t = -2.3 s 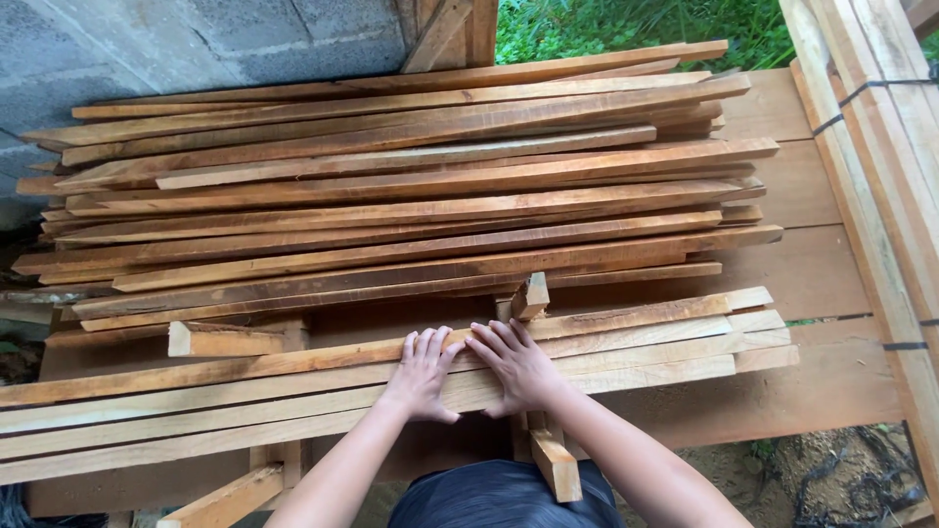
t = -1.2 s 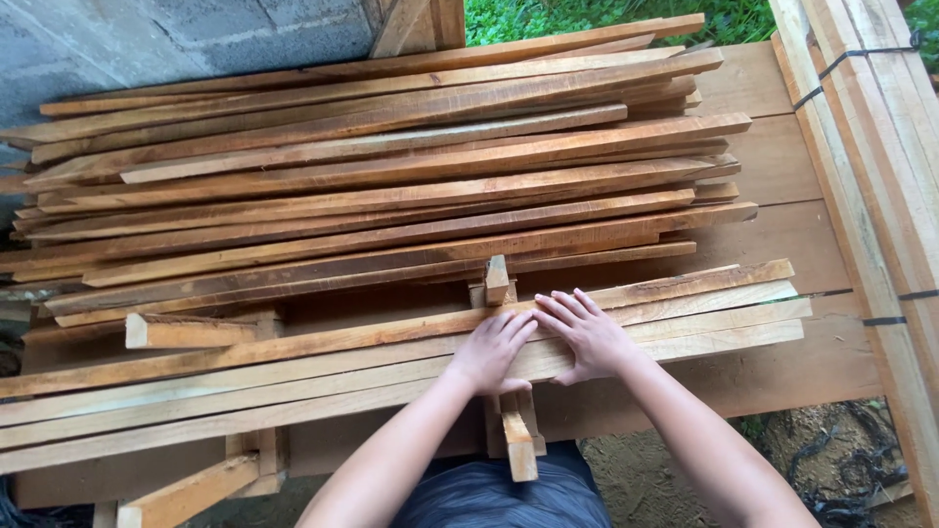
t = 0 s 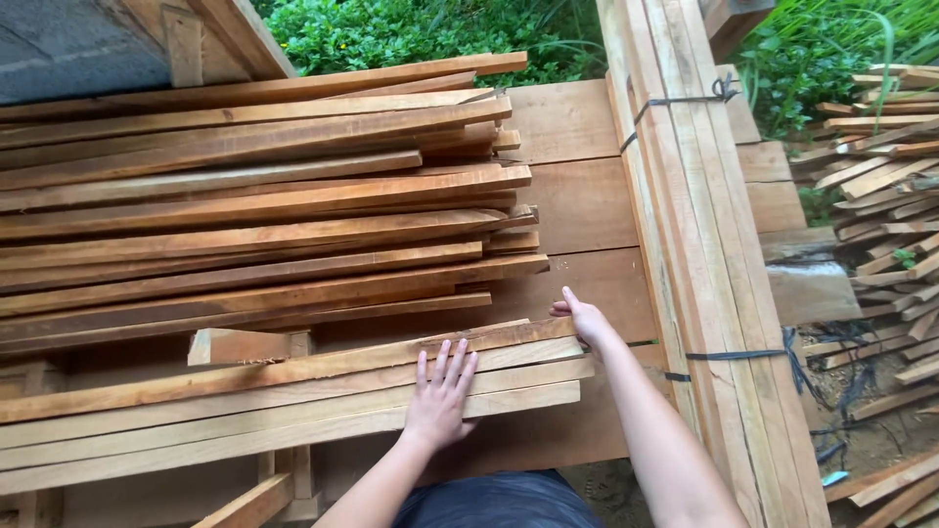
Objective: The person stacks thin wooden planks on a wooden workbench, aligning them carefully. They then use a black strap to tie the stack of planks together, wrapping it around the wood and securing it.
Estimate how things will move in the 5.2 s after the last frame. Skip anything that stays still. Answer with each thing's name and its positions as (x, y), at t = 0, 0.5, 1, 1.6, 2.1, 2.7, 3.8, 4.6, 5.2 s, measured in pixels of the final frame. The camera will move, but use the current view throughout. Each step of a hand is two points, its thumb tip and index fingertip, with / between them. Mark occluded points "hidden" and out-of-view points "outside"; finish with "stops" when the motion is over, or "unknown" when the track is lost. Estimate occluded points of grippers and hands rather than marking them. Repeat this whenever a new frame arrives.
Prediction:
left hand: (473, 422)/(471, 352) (481, 413)/(482, 355) (498, 392)/(467, 334) (478, 330)/(460, 324) (471, 332)/(454, 323) (468, 335)/(453, 324) (476, 337)/(457, 319) (485, 363)/(455, 321) (487, 408)/(475, 339)
right hand: (568, 289)/(552, 309) (540, 260)/(517, 283) (517, 285)/(500, 299) (565, 284)/(545, 292) (521, 295)/(501, 307) (521, 294)/(499, 303) (518, 306)/(512, 315) (558, 328)/(534, 331) (541, 331)/(517, 339)

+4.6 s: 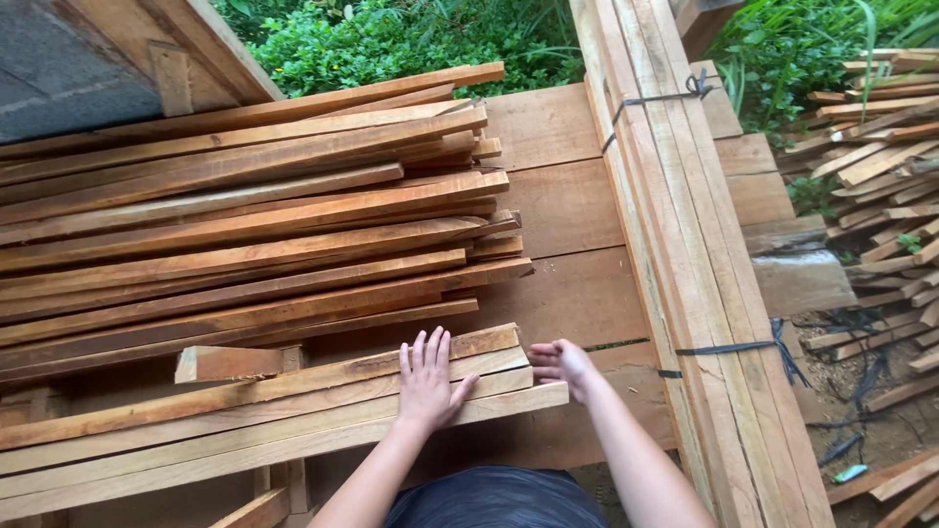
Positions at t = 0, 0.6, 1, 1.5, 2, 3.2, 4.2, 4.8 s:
stack of long thin wooden planks: (252, 425) (251, 424) (251, 423) (256, 418) (257, 419) (264, 421) (122, 473) (114, 466)
left hand: (477, 377)/(447, 335) (481, 422)/(466, 353) (480, 418)/(468, 350) (486, 421)/(473, 352) (484, 425)/(472, 355) (474, 356)/(459, 337) (211, 460)/(181, 407) (170, 492)/(146, 429)
right hand: (553, 341)/(531, 344) (536, 344)/(513, 352) (537, 339)/(517, 341) (553, 329)/(525, 327) (549, 338)/(521, 337) (530, 307)/(519, 315) (323, 404)/(341, 371) (240, 431)/(272, 395)

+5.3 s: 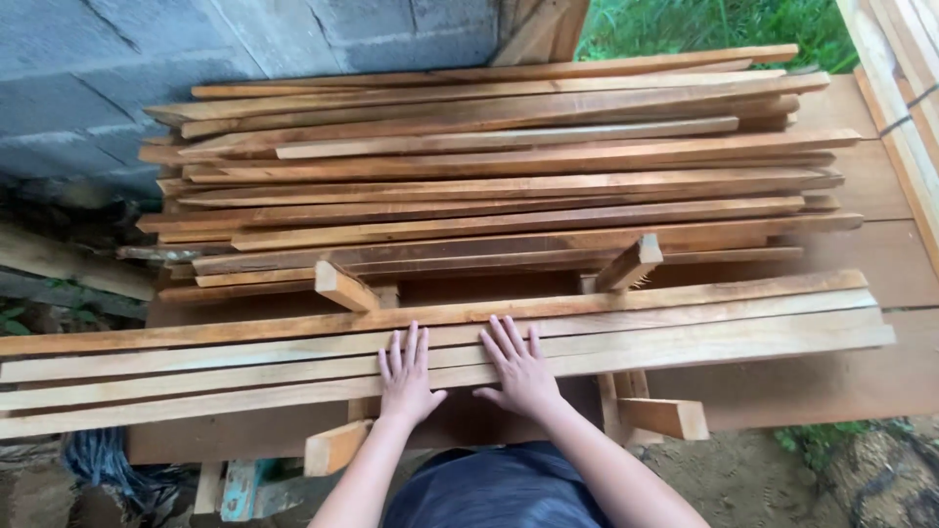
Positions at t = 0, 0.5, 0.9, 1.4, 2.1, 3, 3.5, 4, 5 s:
stack of long thin wooden planks: (455, 349) (450, 347) (457, 350) (429, 371) (406, 371) (420, 367) (379, 376) (354, 373) (347, 386)
left hand: (441, 398)/(424, 332) (437, 399)/(423, 333) (449, 397)/(388, 370) (408, 370)/(434, 382) (422, 373)/(437, 374) (444, 395)/(453, 394) (278, 433)/(284, 434) (269, 395)/(304, 388) (241, 392)/(276, 395)
right hand: (474, 397)/(482, 333) (482, 394)/(483, 326) (462, 362)/(482, 308) (429, 348)/(451, 324) (441, 351)/(459, 326) (437, 349)/(432, 311) (297, 373)/(294, 336) (249, 348)/(304, 334) (221, 361)/(270, 350)

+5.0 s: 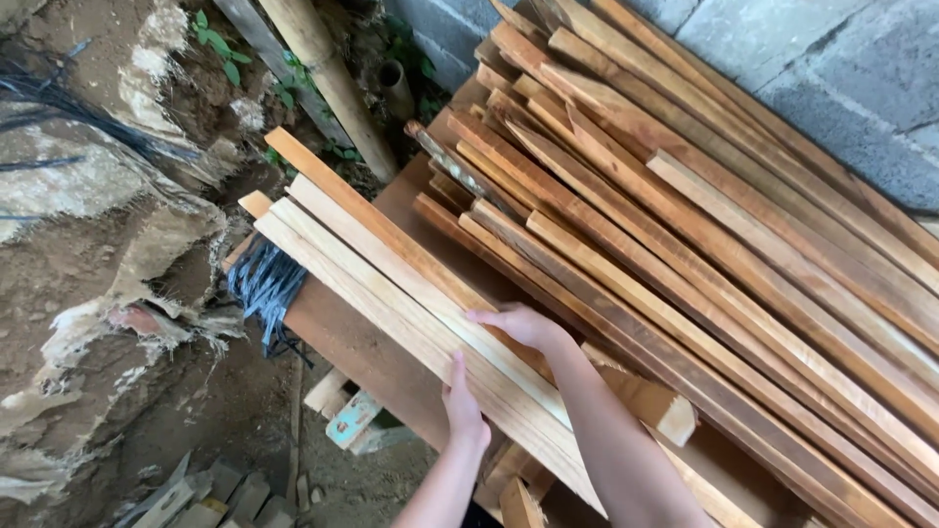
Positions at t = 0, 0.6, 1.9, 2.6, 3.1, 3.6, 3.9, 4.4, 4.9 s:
stack of long thin wooden planks: (565, 440) (677, 500) (704, 527) outside (695, 515) (674, 504) (681, 508) stops
left hand: (458, 355)/(464, 363) (636, 495)/(616, 438) (670, 508)/(656, 502) outside outside/(746, 507) outside/(751, 514) outside/(748, 514) outside/(735, 510) outside/(735, 508)
right hand: (469, 319)/(490, 318) (663, 512)/(682, 484) (738, 521)/(729, 498) outside outside outside outside outside outside

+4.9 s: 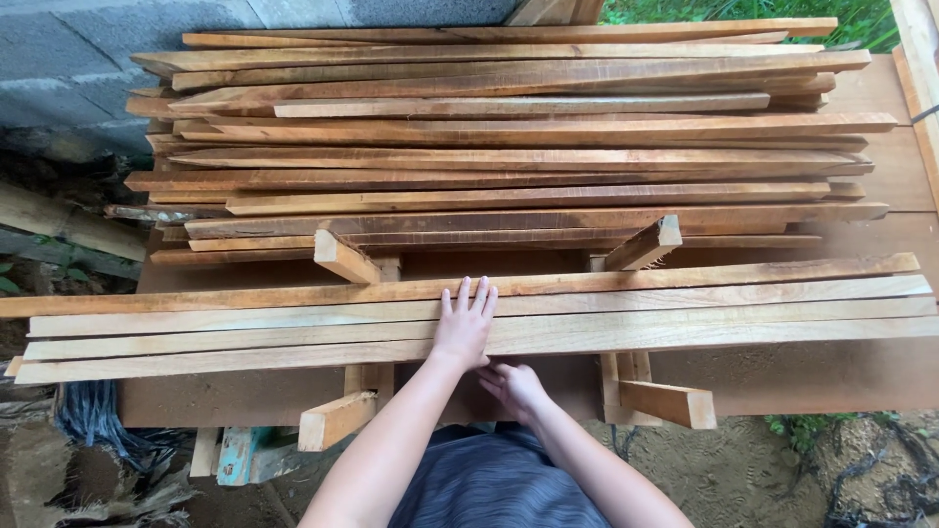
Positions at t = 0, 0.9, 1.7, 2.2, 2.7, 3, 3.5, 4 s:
stack of long thin wooden planks: (469, 320) (476, 321) (474, 319) (467, 327) (449, 340) (461, 334) (437, 318) (387, 341)
left hand: (479, 360)/(492, 291) (482, 360)/(494, 290) (483, 360)/(495, 290) (474, 359)/(486, 305) (447, 338)/(468, 356) (446, 331)/(466, 333) (429, 460)/(439, 453) (274, 366)/(304, 355)
right hand: (491, 362)/(493, 358) (502, 357)/(501, 354) (498, 360)/(488, 351) (481, 360)/(480, 379) (465, 314)/(511, 304) (467, 304)/(490, 299) (394, 337)/(369, 314) (281, 328)/(329, 304)

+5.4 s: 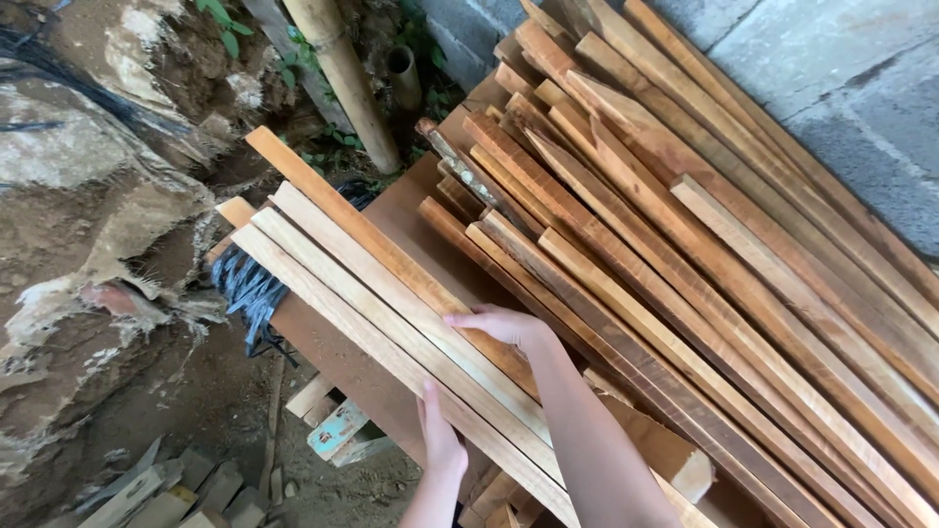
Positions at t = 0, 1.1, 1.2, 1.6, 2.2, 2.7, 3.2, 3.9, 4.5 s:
stack of long thin wooden planks: (565, 462) (654, 515) outside outside outside outside outside outside outside
left hand: (426, 382)/(429, 374) outside outside outside outside outside outside outside (733, 517)/(680, 500)
right hand: (447, 320)/(470, 308) outside outside outside outside (744, 517)/outside (737, 511)/outside outside outside

